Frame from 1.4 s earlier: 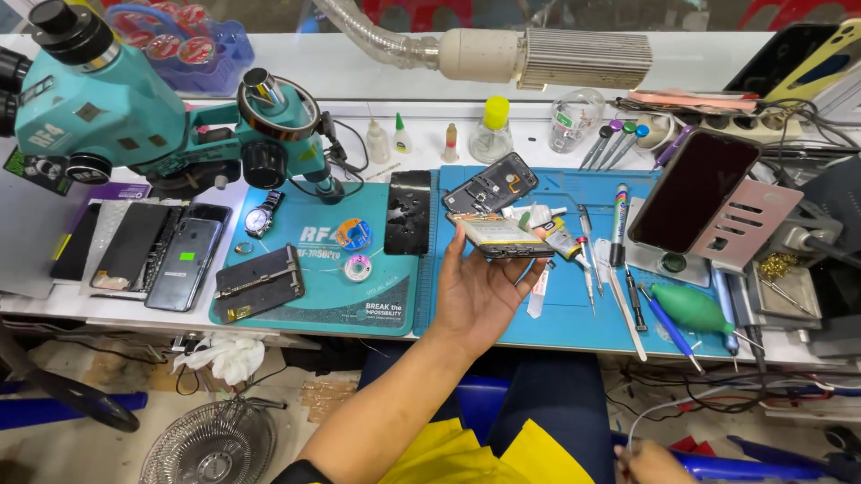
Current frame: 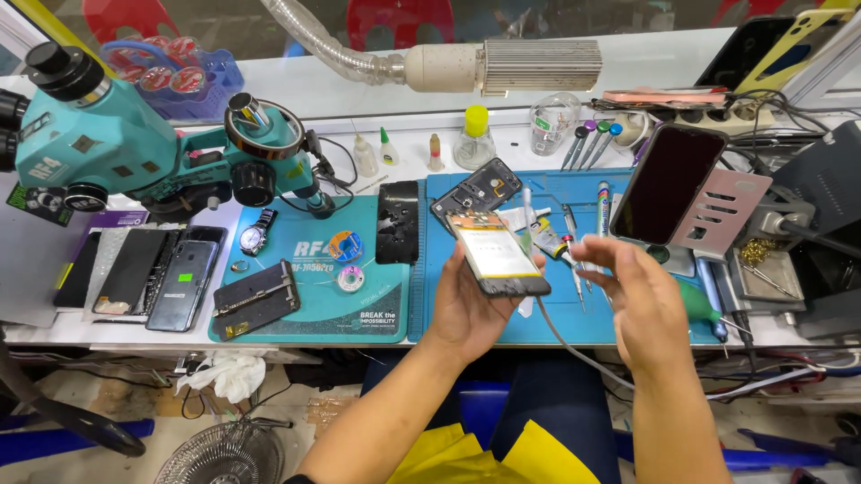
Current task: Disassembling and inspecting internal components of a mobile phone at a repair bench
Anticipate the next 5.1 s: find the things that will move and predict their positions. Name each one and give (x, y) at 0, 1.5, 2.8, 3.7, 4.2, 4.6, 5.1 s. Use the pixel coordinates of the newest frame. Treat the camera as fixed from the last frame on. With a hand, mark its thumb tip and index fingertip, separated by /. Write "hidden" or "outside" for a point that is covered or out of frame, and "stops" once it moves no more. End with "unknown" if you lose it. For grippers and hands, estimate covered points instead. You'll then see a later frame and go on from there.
opened smartphone with exposed battery: (496, 253) (446, 241) (529, 251) stops
light gray charging cable: (572, 350) (658, 376) (571, 388) stops
left hand: (456, 240)/(502, 227) (443, 248)/(434, 202) (517, 291)/(504, 254) (513, 292)/(502, 262) stops
right hand: (620, 254)/(585, 253) (529, 281)/(520, 275) (543, 294)/(542, 278) stops

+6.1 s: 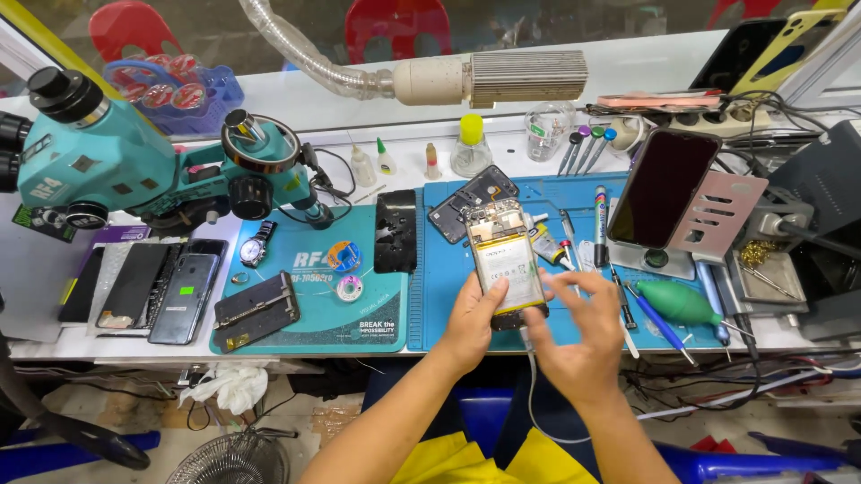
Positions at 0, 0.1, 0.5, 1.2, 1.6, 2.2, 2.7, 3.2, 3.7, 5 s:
opened smartphone with exposed battery: (504, 263) (513, 269) (536, 286) (539, 289) (540, 295) (541, 289) (532, 280) (531, 286) (532, 286) (529, 252)
left hand: (506, 276)/(516, 265) (513, 280)/(526, 272) (526, 300)/(545, 290) (532, 308)/(549, 288) (534, 312)/(546, 297) (533, 305)/(549, 297) (522, 298)/(537, 281) (526, 304)/(540, 289) (526, 304)/(538, 289) (513, 286)/(498, 249)
right hand: (532, 308)/(549, 278) (563, 284)/(566, 246) (551, 259)/(544, 257) (537, 263)/(535, 253) (532, 267)/(537, 256) (536, 259)/(539, 257) (553, 264)/(542, 245) (548, 257)/(539, 258) (548, 254)/(541, 257) (553, 304)/(553, 287)

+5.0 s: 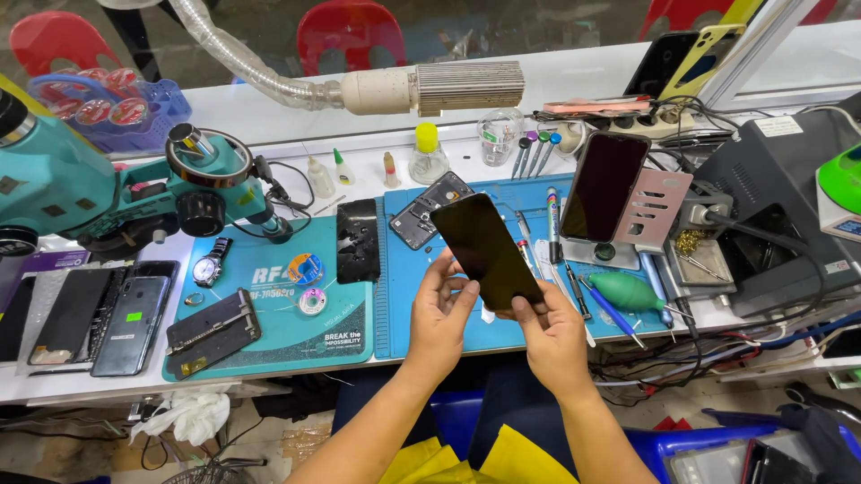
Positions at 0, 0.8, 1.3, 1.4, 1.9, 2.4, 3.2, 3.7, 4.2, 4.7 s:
opened smartphone with exposed battery: (487, 251) (484, 252) (455, 264) (456, 269) (469, 272) (468, 271) (440, 271) (433, 279) (448, 285) (451, 285)
long silver tweezers: (576, 307) (576, 307) (576, 307) (576, 307) (576, 307) (576, 307) (576, 307) (562, 291) (569, 278) (545, 297)
left hand: (474, 285)/(458, 251) (472, 281)/(467, 249) (489, 295)/(464, 255) (491, 299)/(462, 253) (510, 310)/(466, 246) (505, 310)/(461, 249) (484, 286)/(433, 265) (470, 280)/(430, 267) (485, 290)/(443, 271) (489, 287)/(445, 270)
right hand: (513, 300)/(512, 284) (509, 300)/(506, 281) (491, 324)/(483, 299) (505, 307)/(492, 293) (495, 278)/(491, 276) (497, 276)/(490, 272) (549, 276)/(545, 277) (565, 309)/(575, 302) (556, 284)/(588, 260) (513, 286)/(522, 287)

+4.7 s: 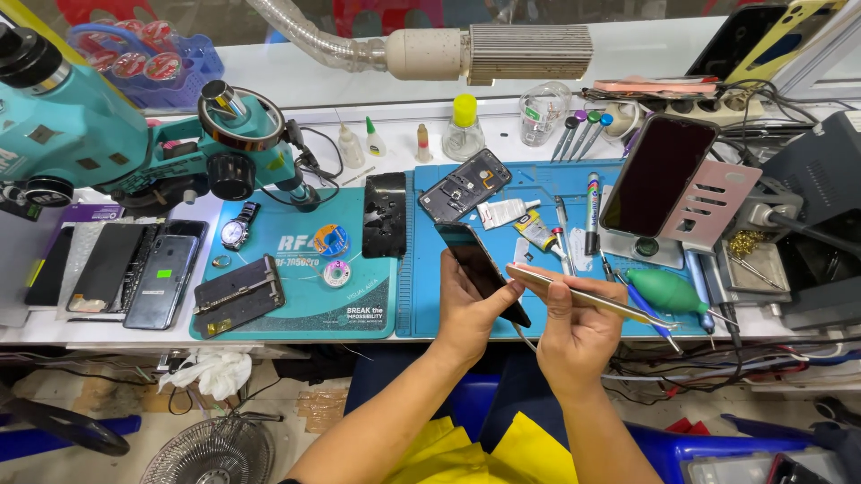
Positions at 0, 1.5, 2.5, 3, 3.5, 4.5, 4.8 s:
opened smartphone with exposed battery: (482, 273) (489, 274) (487, 245) (496, 245) (497, 270) stops
long silver tweezers: (589, 297) (587, 296) (594, 262) (603, 259) (549, 292) (533, 309) (533, 308)
left hand: (523, 278)/(476, 256) (533, 284)/(488, 258) (498, 263)/(464, 233) (494, 270)/(459, 234) (526, 285)/(500, 246) stops
right hand: (550, 281)/(559, 282) (550, 279)/(560, 282) (580, 277)/(578, 259) (591, 276)/(588, 257) (544, 306)/(543, 269) (531, 326)/(526, 284) (532, 324)/(526, 282)

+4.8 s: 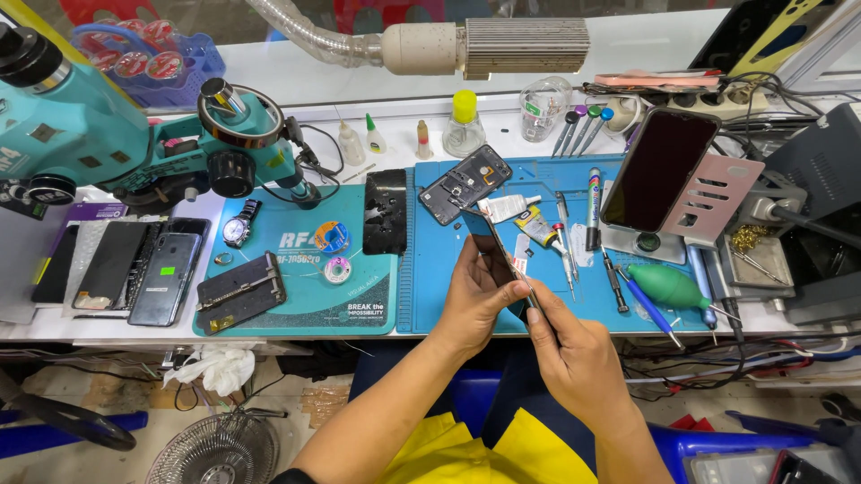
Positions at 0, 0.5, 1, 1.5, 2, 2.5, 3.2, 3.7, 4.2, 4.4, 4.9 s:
opened smartphone with exposed battery: (498, 265) (498, 265) (498, 266) (500, 266) (490, 256) (496, 222) (449, 262) (461, 261) (474, 261) (485, 236) (494, 230)
long silver tweezers: (534, 304) (538, 301) (539, 302) (543, 301) (592, 304) (571, 234) (497, 299) (571, 269) (555, 278) stops
left hand: (527, 282)/(503, 245) (529, 280)/(502, 241) (529, 278)/(502, 240) (529, 276)/(503, 238) (525, 260)/(496, 233) (650, 435)/(657, 401) (430, 259)/(454, 229) (455, 261)/(477, 235) (457, 249)/(458, 229) (472, 249)/(460, 222) (480, 246)/(466, 220)
right hand: (534, 320)/(528, 279) (536, 320)/(529, 278) (535, 317)/(527, 276) (537, 316)/(527, 276) (524, 296)/(537, 275) (526, 233)/(527, 228) (490, 287)/(495, 269) (590, 284)/(592, 262) (495, 313)/(502, 284) (535, 285)/(524, 273) (543, 276)/(533, 266)

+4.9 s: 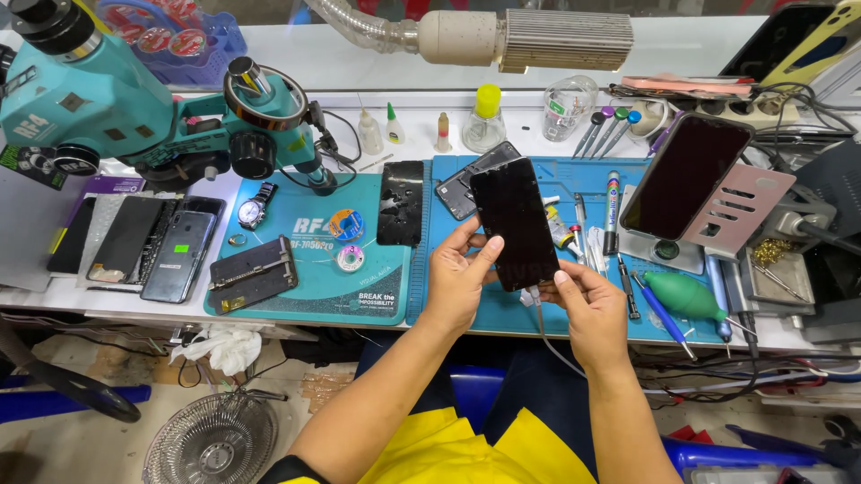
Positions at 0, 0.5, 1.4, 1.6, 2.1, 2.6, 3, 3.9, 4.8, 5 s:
opened smartphone with exposed battery: (514, 225) (493, 250) (520, 270) (519, 272) (470, 238) (411, 190) (512, 270) (516, 271) (518, 279) (496, 268)
light gray charging cable: (556, 352) (556, 352) (556, 352) (556, 352) (525, 365) (611, 430) (555, 409) stops
left hand: (499, 240)/(486, 213) (499, 244)/(509, 231) (520, 270)/(533, 269) (518, 272)/(527, 271) (474, 235)/(485, 226) (417, 188)/(420, 168) (520, 273)/(516, 284) (515, 285)/(506, 299) (519, 286)/(508, 298) (515, 272)/(512, 268)
right hand: (561, 274)/(551, 264) (532, 274)/(542, 251) (536, 242)/(528, 237) (531, 243)/(526, 239) (503, 311)/(495, 325) (487, 404)/(493, 401) (504, 329)/(552, 351) (508, 286)/(541, 316) (524, 286)/(559, 313) (573, 277)/(584, 293)

